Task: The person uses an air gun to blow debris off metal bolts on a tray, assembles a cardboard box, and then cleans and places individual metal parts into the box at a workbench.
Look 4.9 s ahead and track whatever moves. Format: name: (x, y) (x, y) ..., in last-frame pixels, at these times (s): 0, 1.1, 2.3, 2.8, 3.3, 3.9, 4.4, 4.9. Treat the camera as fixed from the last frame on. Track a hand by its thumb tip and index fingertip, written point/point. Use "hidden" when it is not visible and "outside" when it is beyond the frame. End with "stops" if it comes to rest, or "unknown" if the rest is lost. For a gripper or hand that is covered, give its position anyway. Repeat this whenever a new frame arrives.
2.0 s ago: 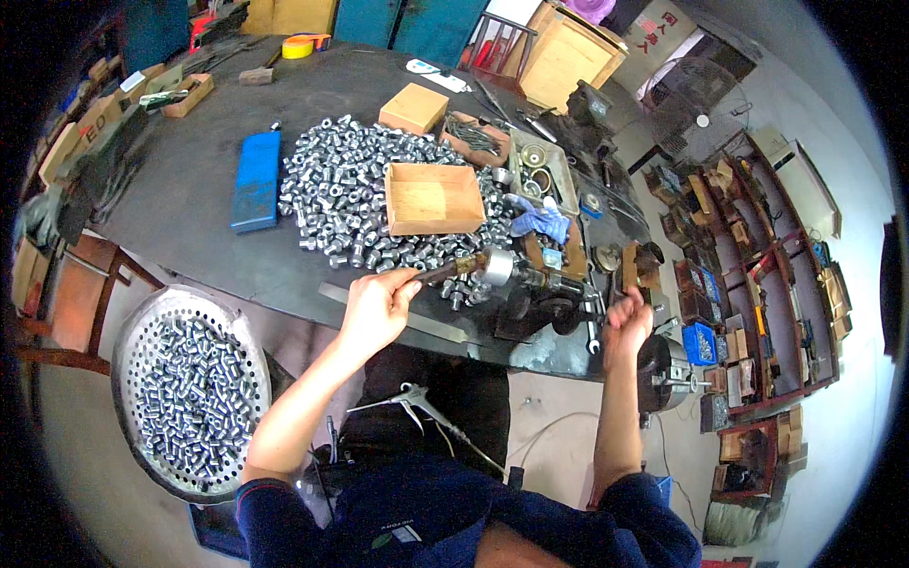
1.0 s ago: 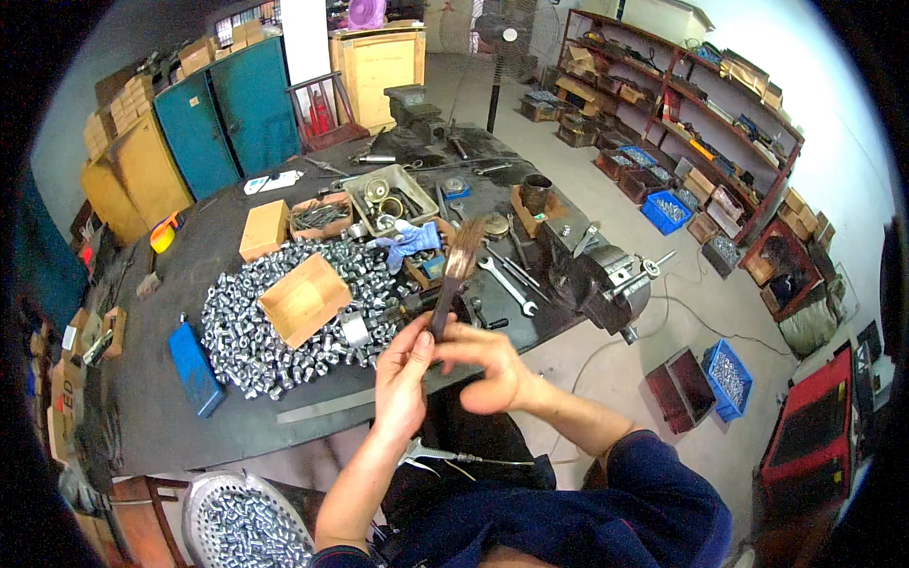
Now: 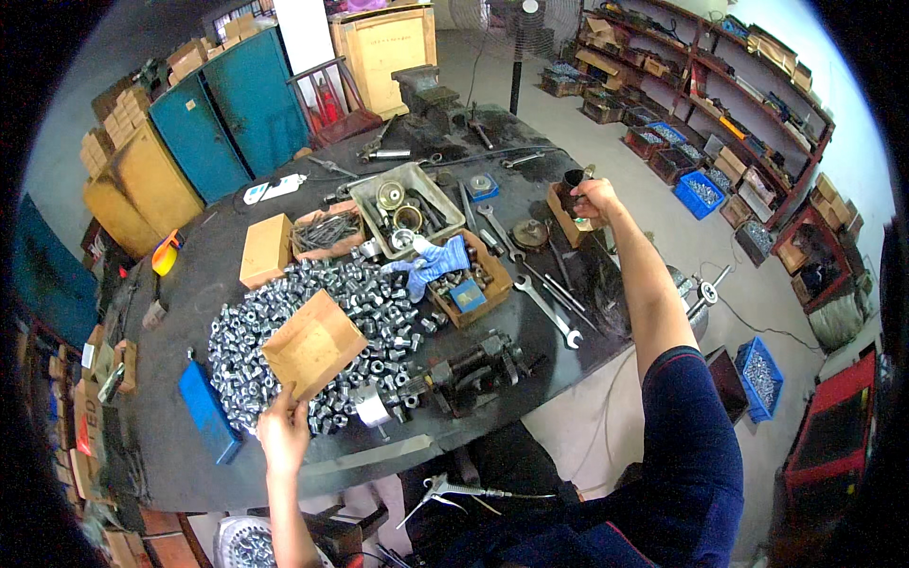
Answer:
dark-handled paintbrush: (587, 180) (603, 198) hidden hidden hidden hidden hidden hidden
open cardboard box: (313, 345) (311, 386) stops
small metal elbow fitting: hidden hidden hidden hidden hidden hidden (263, 539) (328, 511)
left hand: (302, 402)/(293, 384) (279, 437)/(273, 425) (412, 436)/(461, 426) (292, 508)/(329, 468) (290, 519)/(313, 487) (267, 546)/(257, 542) (269, 539)/(262, 535) (314, 511)/(323, 506)
right hand: (580, 189)/(582, 193) (588, 335)/(567, 295) (509, 552)/(482, 545) (433, 492)/(389, 464) (403, 528)/(345, 503) (491, 490)/(466, 473) (514, 488)/(496, 474) (506, 489)/(495, 472)

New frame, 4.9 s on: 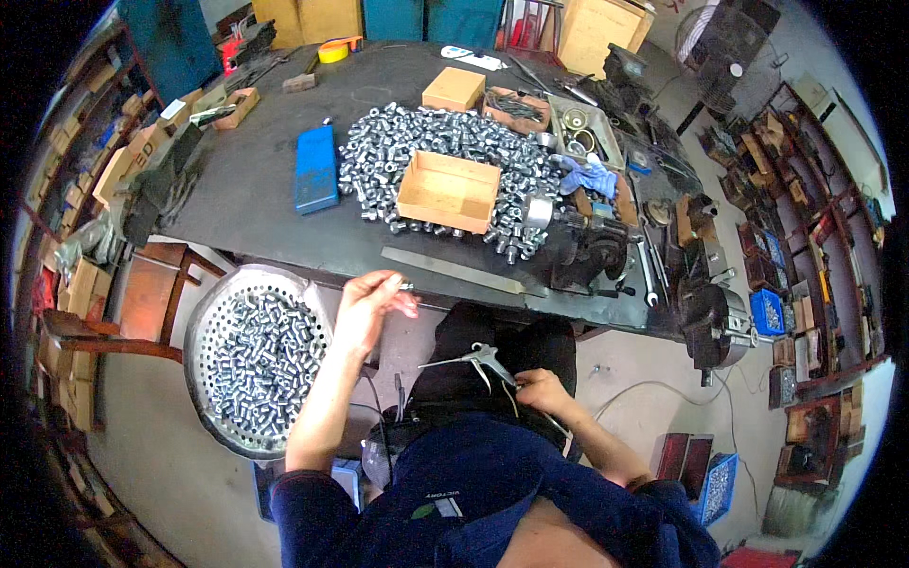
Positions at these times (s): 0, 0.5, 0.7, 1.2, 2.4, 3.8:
silver air blow gun: (487, 358) (483, 355) (541, 346) (521, 360) (526, 355) (543, 355)
small metal elbow fitting: (406, 287) (419, 299) (408, 309) (434, 327) stops
left hand: (395, 278)/(403, 281) (408, 304)/(415, 291) (399, 315)/(404, 302) (422, 327)/(427, 320) (417, 323)/(423, 327) (427, 321)/(426, 324)
right hand: (524, 392)/(522, 374) (515, 385)/(509, 378) (561, 399)/(545, 366) (524, 392)/(522, 393) (528, 388)/(538, 393) (571, 383)/(577, 379)

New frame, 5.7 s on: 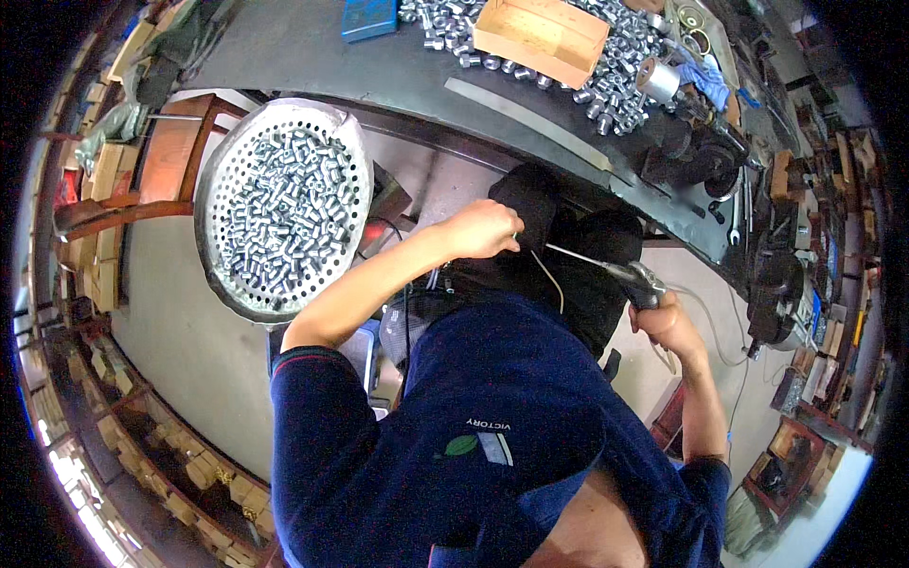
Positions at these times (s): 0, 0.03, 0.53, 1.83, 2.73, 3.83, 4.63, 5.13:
silver air blow gun: (632, 278) (631, 278) (631, 272) (543, 252) stops
black machine crank handle: (714, 213) (714, 213) (714, 213) (727, 218) (739, 225) (719, 218) (730, 222) (754, 166)
small metal elbow fitting: (518, 236) (519, 236) (524, 206) (644, 68) (644, 68) (642, 71) (636, 69) (568, 15)
left hand: (514, 248)/(510, 231) (514, 248)/(509, 232) (521, 199)/(521, 210) (637, 71)/(637, 73) (637, 79)/(637, 76) (639, 67)/(617, 83) (624, 63)/(608, 82) (560, 18)/(548, 6)
right hand: (642, 315)/(639, 312) (641, 314)/(638, 311) (622, 303)/(627, 305) (743, 222)/(733, 207) (762, 219)/(757, 210) (741, 210)/(734, 203) (756, 213)/(748, 209) (774, 156)/(770, 150)

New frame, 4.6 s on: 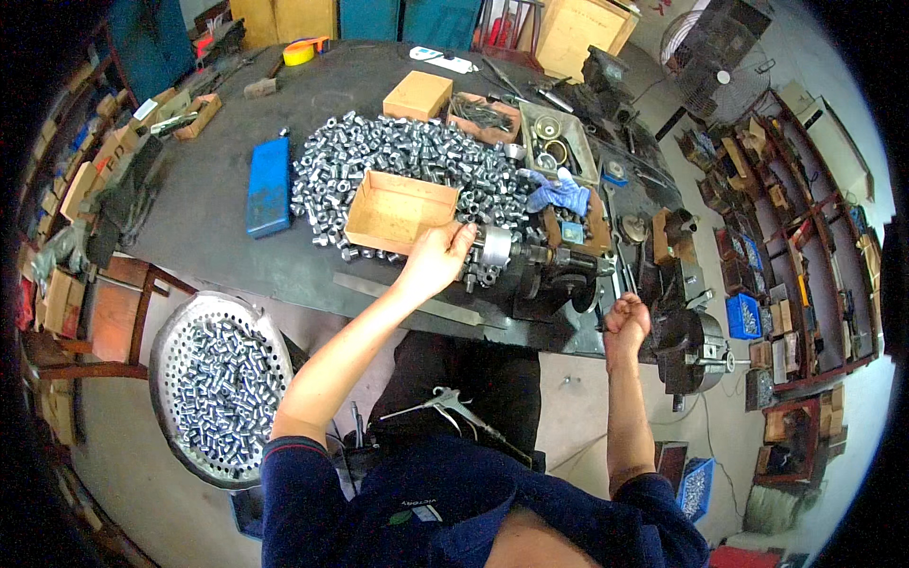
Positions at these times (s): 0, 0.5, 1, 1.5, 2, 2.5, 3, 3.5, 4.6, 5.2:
black machine crank handle: (608, 318) (619, 257) (601, 314) (601, 312) (599, 314) (601, 317) (629, 295) (608, 267) (614, 317) (631, 274)
small metal elbow fitting: (474, 240) (414, 203) (395, 223) (371, 250) (371, 250) (371, 250) (371, 250) (371, 250) (371, 250) hidden
small metal elbow fitting: hidden hidden hidden (265, 340) (387, 283) (482, 240) (484, 242) (482, 241) (476, 240) (387, 215)
left hand: (471, 228)/(463, 246) (416, 195)/(407, 183) (259, 345)/(254, 332) (273, 348)/(266, 349) (378, 285)/(382, 273) (480, 237)/(484, 235) (481, 234)/(479, 246) (482, 228)/(469, 244) (478, 228)/(460, 246) (394, 230)/(394, 203)
right hand: (635, 294)/(626, 294) (640, 234)/(635, 231) (624, 297)/(616, 295) (627, 296)/(617, 295) (625, 299)/(617, 297) (628, 300)/(619, 299) (655, 278)/(645, 279) (615, 250)/(608, 249) (643, 295)/(634, 294) (660, 254)/(651, 252)

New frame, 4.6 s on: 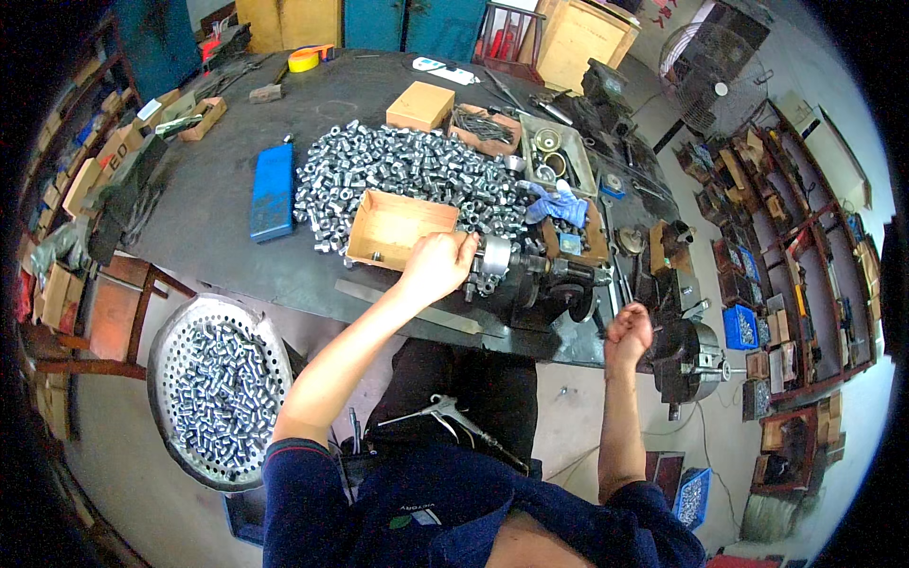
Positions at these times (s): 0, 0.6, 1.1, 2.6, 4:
open cardboard box: (399, 231) (399, 231) (411, 202) stops
black machine crank handle: (611, 327) (627, 284) (620, 318) (596, 323) (600, 325)
small metal elbow fitting: (476, 250) (389, 224) hidden hidden hidden
left hand: (477, 238)/(460, 256) (396, 239)/(396, 212) (385, 229)/(387, 227) (261, 359)/(256, 352) (477, 251)/(484, 245)
right hand: (639, 305)/(630, 304) (656, 264)/(647, 263) (647, 298)/(639, 298) (622, 307)/(614, 306) (627, 308)/(617, 308)

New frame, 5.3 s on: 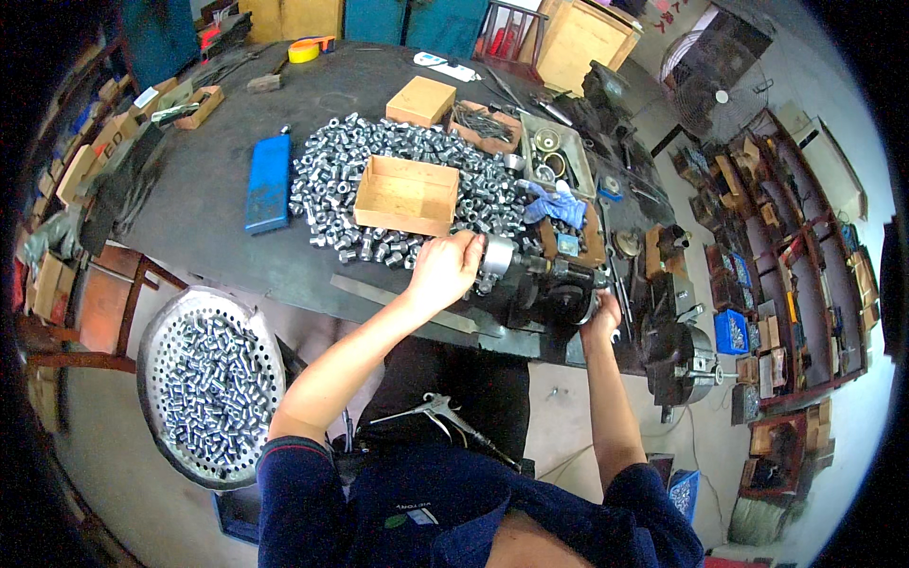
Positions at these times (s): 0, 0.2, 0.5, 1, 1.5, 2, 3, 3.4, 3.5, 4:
black machine crank handle: (595, 302) (590, 321) (611, 277) (589, 319) (624, 299) (593, 325) (591, 327) (591, 328) (593, 329) (613, 276)
small metal elbow fitting: (480, 250) (479, 251) (488, 248) (474, 249) (401, 197) (372, 188) stops
small metal elbow fitting: hidden hidden hidden hidden hidden (243, 346) (461, 253) (481, 250) stops
left hand: (482, 239)/(469, 252) (482, 239)/(468, 251) (480, 235)/(464, 248) (474, 236)/(462, 250) (404, 191)/(386, 184) (247, 347)/(241, 341) (455, 254)/(459, 251) (477, 251)/(480, 246) (478, 253)/(482, 245) (476, 241)/(467, 260)
right hand: (605, 291)/(599, 289) (610, 302)/(603, 303) (614, 250)/(606, 251) (610, 299)/(604, 300) (657, 284)/(648, 280) (615, 308)/(611, 305) (619, 310)/(611, 310) (619, 311)/(610, 311) (624, 313)/(614, 313) (638, 246)/(630, 244)

